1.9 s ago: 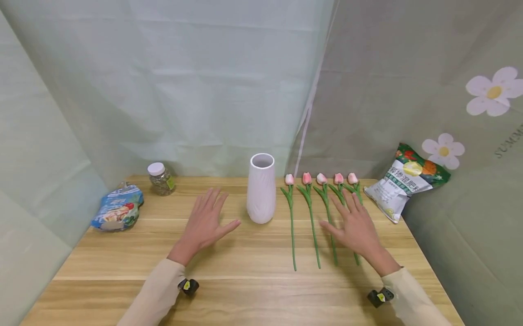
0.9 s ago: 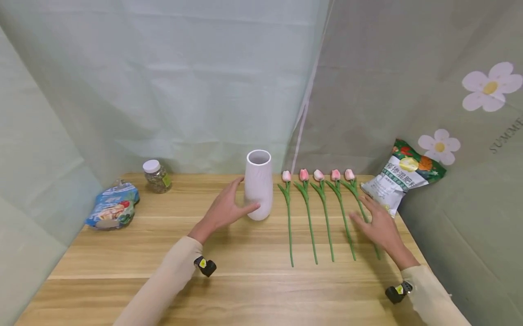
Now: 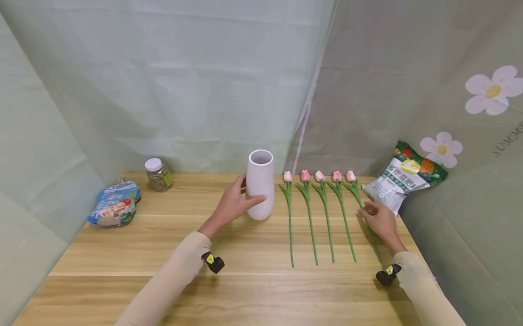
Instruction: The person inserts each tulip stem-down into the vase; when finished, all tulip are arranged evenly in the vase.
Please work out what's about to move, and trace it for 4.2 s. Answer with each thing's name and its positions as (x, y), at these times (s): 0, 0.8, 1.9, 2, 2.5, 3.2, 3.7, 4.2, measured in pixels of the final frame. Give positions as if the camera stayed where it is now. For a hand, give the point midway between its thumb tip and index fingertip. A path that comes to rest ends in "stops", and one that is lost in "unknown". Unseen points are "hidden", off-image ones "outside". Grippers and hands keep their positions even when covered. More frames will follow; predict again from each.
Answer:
pink tulip with green stem: (360, 202) (359, 202) (369, 190) (369, 188) (366, 173) (356, 151) (354, 125) (359, 109)
right hand: (354, 206) (355, 208) (363, 197) (363, 194) (359, 179) (344, 159) (335, 140) (338, 118)

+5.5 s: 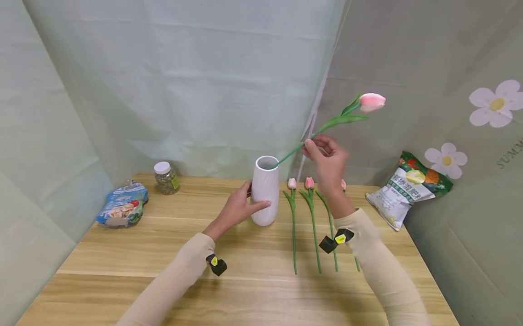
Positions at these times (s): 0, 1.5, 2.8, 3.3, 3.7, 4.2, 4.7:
pink tulip with green stem: (320, 130) (283, 153) (263, 161) stops
right hand: (300, 140) (271, 161) (303, 177) (323, 193) (336, 206) (342, 215) (340, 217)

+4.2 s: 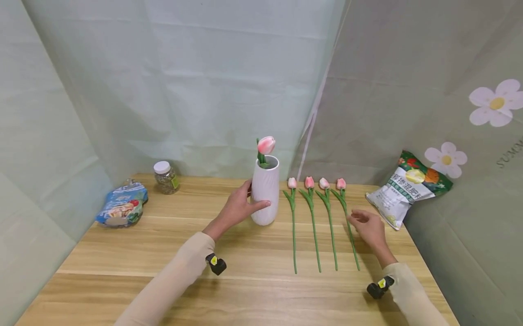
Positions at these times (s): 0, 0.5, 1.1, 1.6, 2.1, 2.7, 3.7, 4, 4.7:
pink tulip with green stem: (346, 212) (346, 212) (346, 212) (346, 212) (354, 206) (356, 186) (356, 156) (354, 142) (354, 117)
right hand: (342, 214) (340, 217) (340, 218) (339, 219) (345, 210) (349, 194) (343, 166) (338, 153) (332, 129)

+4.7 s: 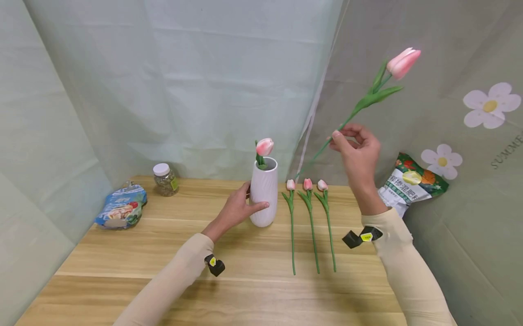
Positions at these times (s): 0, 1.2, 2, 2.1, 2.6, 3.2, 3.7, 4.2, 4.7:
pink tulip with green stem: (349, 119) (324, 127) (291, 147) (288, 149) (272, 160) stops
right hand: (329, 131) (303, 136) (274, 157) (272, 158) (272, 159) (286, 165) (306, 184) (318, 204) (322, 216)

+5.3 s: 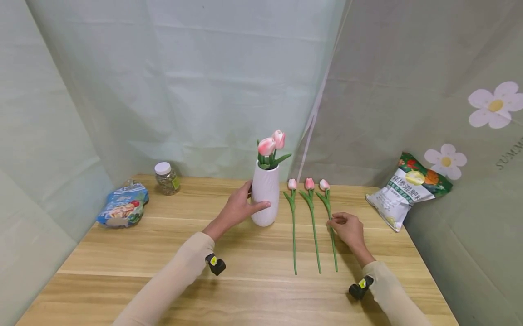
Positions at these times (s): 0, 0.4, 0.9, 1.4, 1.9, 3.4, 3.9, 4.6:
pale pink tulip with green stem: (329, 214) (330, 214) (331, 215) (336, 207) (342, 188) (352, 136) (352, 125) (351, 113)
right hand: (323, 219) (322, 220) (324, 221) (329, 214) (332, 198) (329, 149) (332, 133) (327, 119)

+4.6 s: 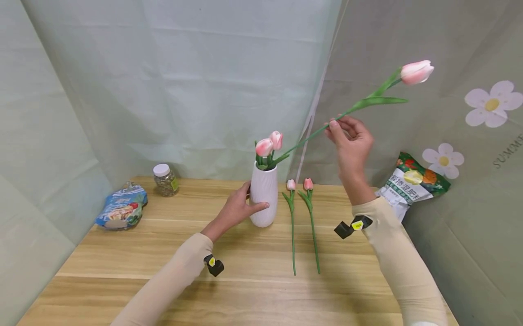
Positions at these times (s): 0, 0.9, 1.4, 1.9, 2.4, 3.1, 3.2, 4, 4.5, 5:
pale pink tulip with green stem: (346, 113) (339, 114) (337, 117) (320, 122) (304, 132) (292, 140) (293, 139) (283, 149) (281, 151) (280, 153)
right hand: (325, 119) (317, 122) (315, 123) (301, 130) (282, 144) (276, 150) (278, 148) (271, 154) (269, 157) (275, 163)

